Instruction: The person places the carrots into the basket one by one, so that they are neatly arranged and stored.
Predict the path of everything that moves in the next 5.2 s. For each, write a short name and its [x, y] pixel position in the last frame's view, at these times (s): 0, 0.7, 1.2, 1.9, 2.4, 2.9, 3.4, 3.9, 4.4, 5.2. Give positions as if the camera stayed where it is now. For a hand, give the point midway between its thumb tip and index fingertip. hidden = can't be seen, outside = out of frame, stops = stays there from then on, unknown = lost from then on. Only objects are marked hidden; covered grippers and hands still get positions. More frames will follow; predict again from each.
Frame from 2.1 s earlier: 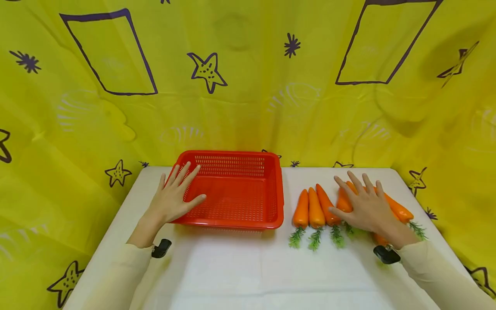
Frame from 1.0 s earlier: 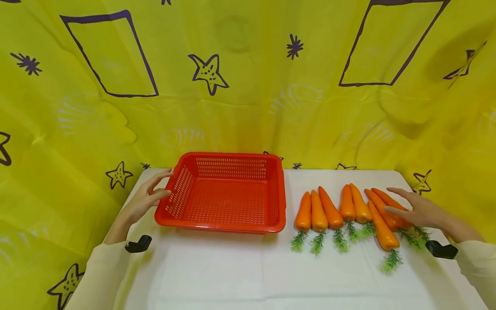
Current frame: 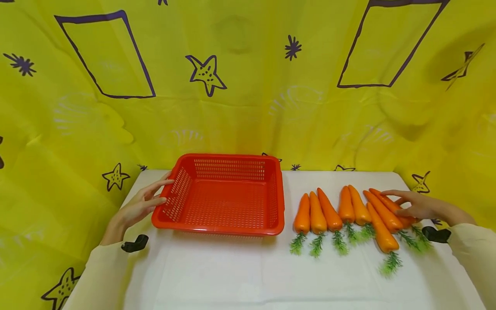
orange toy carrot with green leaves: [391, 206] [391, 204] [382, 189] [369, 166] [320, 156] [265, 163] [226, 174] [203, 192] [198, 194] [190, 199]

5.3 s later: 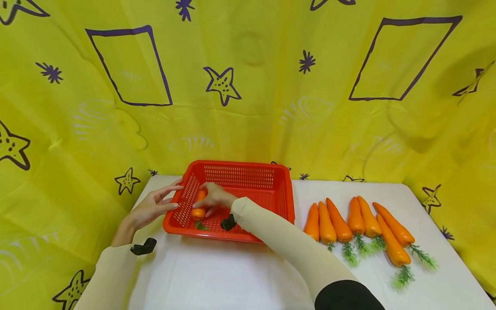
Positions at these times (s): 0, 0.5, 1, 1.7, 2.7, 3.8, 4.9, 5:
right hand: [200, 199] [201, 197] [213, 191] [270, 175] [366, 188] [392, 219] stops

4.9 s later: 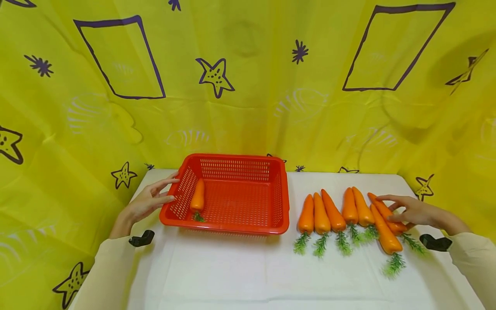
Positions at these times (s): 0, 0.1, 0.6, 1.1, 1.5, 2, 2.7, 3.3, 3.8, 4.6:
orange toy carrot with green leaves: [388, 214] [388, 214] [397, 206] [390, 195] [372, 182] [335, 168] [280, 164] [238, 174] [222, 184] [211, 196]
right hand: [383, 209] [384, 209] [393, 202] [386, 189] [373, 176] [336, 164] [279, 159] [236, 170] [220, 181] [208, 191]

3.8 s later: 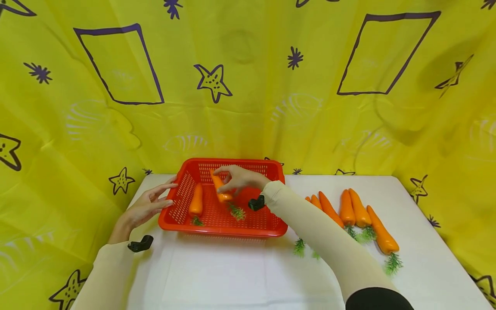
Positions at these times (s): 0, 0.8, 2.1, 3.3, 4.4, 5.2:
orange toy carrot with green leaves: [221, 188] [209, 200] stops
right hand: [218, 184] [207, 195] [206, 195] [260, 171] [365, 189] [378, 219]

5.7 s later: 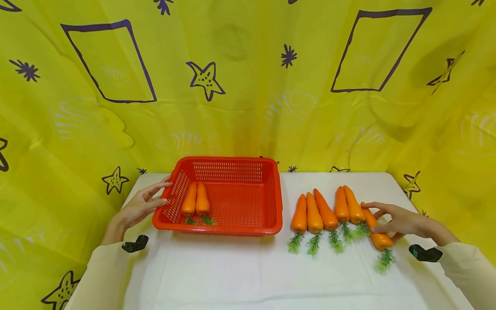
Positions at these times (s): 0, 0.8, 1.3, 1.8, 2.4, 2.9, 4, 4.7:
orange toy carrot with green leaves: [377, 229] [377, 230] [383, 222] [389, 209] [385, 199] [364, 185] [266, 169] [226, 182]
right hand: [373, 218] [373, 219] [377, 212] [386, 200] [385, 189] [363, 177] [261, 161] [223, 180]

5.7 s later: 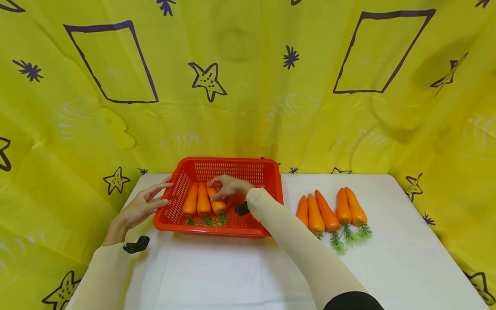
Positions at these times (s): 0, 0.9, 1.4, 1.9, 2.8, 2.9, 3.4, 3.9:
right hand: [212, 195] [212, 196] [222, 192] [238, 180] [305, 165] [311, 166] [336, 175] [353, 178]

